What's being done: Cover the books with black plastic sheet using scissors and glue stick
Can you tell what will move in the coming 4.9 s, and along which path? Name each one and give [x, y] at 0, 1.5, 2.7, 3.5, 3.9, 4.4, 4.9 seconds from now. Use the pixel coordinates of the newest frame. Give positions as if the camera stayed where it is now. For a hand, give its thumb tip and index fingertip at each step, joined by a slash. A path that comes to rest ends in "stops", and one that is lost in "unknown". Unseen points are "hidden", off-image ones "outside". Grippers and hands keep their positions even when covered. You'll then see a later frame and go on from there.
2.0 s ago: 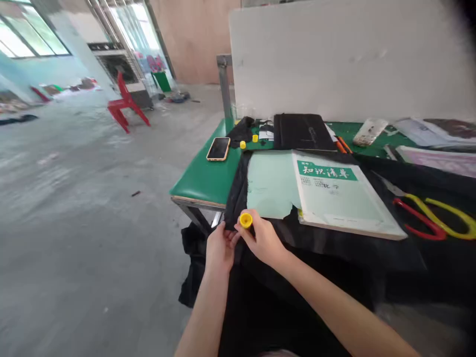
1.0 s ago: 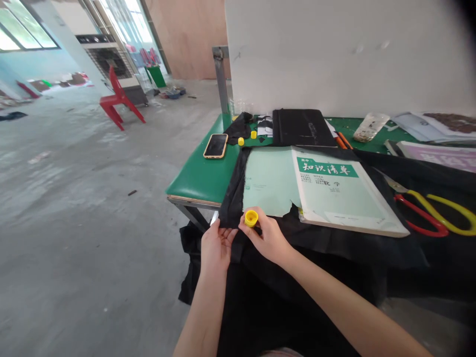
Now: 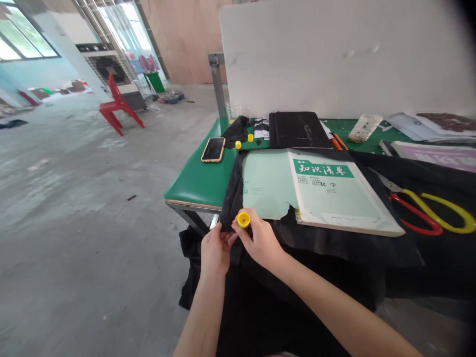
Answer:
yellow glue stick: [243, 220] [334, 164] stops
black plastic sheet: [315, 241] [310, 239] [313, 235] [314, 234] [318, 233] [323, 233] [320, 230]
left hand: [223, 222]/[226, 224] [217, 222]/[224, 217] [216, 210]/[214, 210] [219, 213]/[219, 211] [220, 208]/[213, 202] [224, 207]/[229, 217] [221, 176]/[225, 164]
right hand: [236, 227]/[237, 220] [235, 233]/[229, 214] [237, 201]/[240, 205] [234, 214]/[238, 216] [234, 205]/[243, 210] [236, 201]/[243, 205] [235, 208]/[240, 209]

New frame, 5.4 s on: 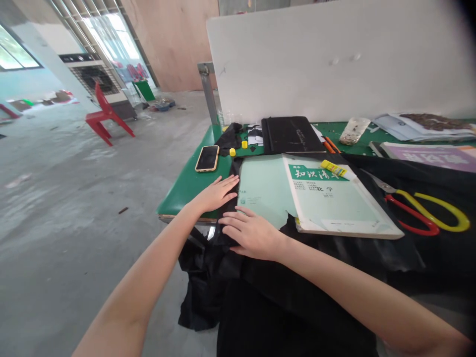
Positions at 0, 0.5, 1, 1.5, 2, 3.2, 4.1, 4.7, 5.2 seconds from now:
black plastic sheet: [317, 248] [315, 250] [314, 252] [314, 252] [314, 253] [318, 249] [321, 245] [324, 245] [330, 244]
left hand: [236, 194]/[242, 180] [234, 209]/[241, 193] [220, 227]/[227, 223] [217, 233]/[225, 231] [213, 234]/[223, 231] [220, 218]/[217, 226] [215, 217]/[211, 227] [219, 225]/[213, 223] [239, 230]/[238, 208]
right hand: [231, 247]/[224, 234] [232, 245]/[222, 228] [238, 239]/[229, 229] [238, 242]/[233, 235] [241, 235]/[233, 234] [240, 216]/[243, 220] [238, 215]/[246, 219] [238, 216]/[245, 219] [239, 215]/[243, 214]

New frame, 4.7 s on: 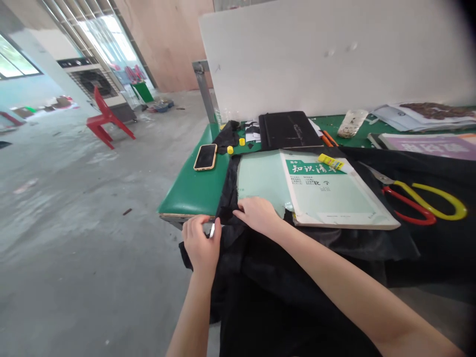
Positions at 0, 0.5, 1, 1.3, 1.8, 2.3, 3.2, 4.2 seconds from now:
yellow glue stick: [334, 164] [334, 164] [334, 164] [334, 164] [334, 164] [334, 164] [330, 160] [227, 184]
black plastic sheet: [320, 237] [326, 235] [331, 234] [332, 234] [333, 234] [333, 235] [312, 237] [304, 236]
left hand: [217, 220]/[211, 219] [237, 225]/[235, 204] [237, 233]/[234, 213] [232, 230]/[233, 212] [230, 227]/[236, 211] [228, 225]/[238, 210] [234, 228]/[238, 210] [237, 233]/[240, 213]
right hand: [236, 212]/[242, 214] [237, 211]/[241, 210] [234, 212]/[242, 208] [234, 211]/[243, 209] [233, 211]/[244, 211] [238, 206]/[247, 202] [329, 157]/[334, 154] [224, 180]/[226, 177]

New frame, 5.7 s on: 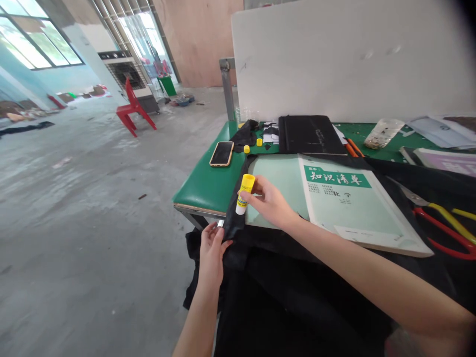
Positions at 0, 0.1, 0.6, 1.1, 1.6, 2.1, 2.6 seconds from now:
yellow glue stick: [245, 194] [244, 197] [381, 203] [370, 235] [368, 234] [364, 223] [364, 217]
black plastic sheet: [316, 261] [315, 262] [326, 255] [331, 251] [329, 245] [328, 239] [331, 233]
green and white textbook: [318, 198] [318, 198] [318, 198] [320, 198] [319, 195] [319, 189] [322, 184]
left hand: [220, 229]/[218, 224] [229, 228]/[230, 223] [220, 225]/[226, 225] [267, 226]/[274, 211] [273, 221]/[285, 214] [274, 215]/[284, 208] [270, 214]/[278, 204]
right hand: [242, 194]/[245, 189] [242, 195]/[244, 191] [348, 202]/[345, 191] [358, 240]/[346, 221] [356, 234]/[342, 217] [355, 225]/[341, 211] [352, 220]/[341, 201]

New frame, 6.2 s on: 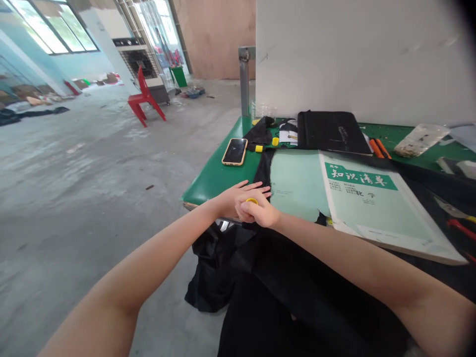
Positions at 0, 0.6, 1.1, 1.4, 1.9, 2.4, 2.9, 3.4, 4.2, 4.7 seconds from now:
yellow glue stick: [251, 203] [260, 289] [241, 262] [245, 278] [291, 249] [299, 220] [305, 196] stops
black plastic sheet: [335, 271] [351, 249] [342, 286] [345, 245] [355, 251] [339, 256] [355, 257] [367, 252] [349, 263] [349, 270]
left hand: [256, 219]/[271, 198] [260, 209]/[273, 196] [260, 209]/[272, 195] [260, 209]/[272, 195] [260, 210]/[272, 195] [262, 211]/[272, 189] [249, 228]/[255, 214] [250, 209]/[252, 197] [249, 205]/[252, 189] [263, 194]/[271, 189]
right hand: [240, 208]/[250, 218] [246, 286]/[259, 277] [232, 278]/[240, 267] [234, 289]/[245, 279] [266, 253]/[278, 254] [273, 185]/[276, 179] [270, 238]/[266, 221] [274, 212]/[276, 214] [273, 202]/[279, 207] [273, 220]/[272, 216]

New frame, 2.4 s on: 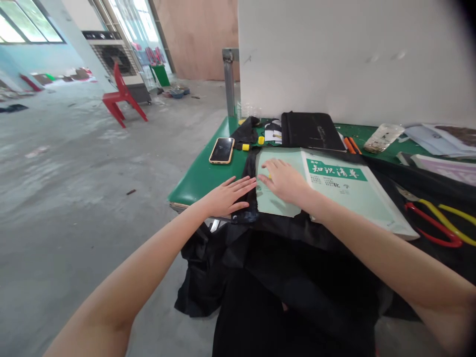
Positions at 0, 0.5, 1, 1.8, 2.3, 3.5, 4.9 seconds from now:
yellow glue stick: [282, 207] [287, 185] stops
black plastic sheet: [320, 240] [333, 239] [343, 234] [329, 246] [328, 252] stops
left hand: [250, 205]/[259, 184] [238, 223]/[243, 209] [238, 204]/[240, 193] [237, 200]/[240, 184] [250, 188]/[258, 184] [242, 198]/[244, 179] [241, 206]/[244, 193]
right hand: [260, 179]/[262, 174] [259, 230]/[254, 214] [261, 206]/[263, 207] [260, 196]/[266, 201] [261, 212]/[260, 209] [259, 196]/[263, 197] [264, 211]/[265, 210]

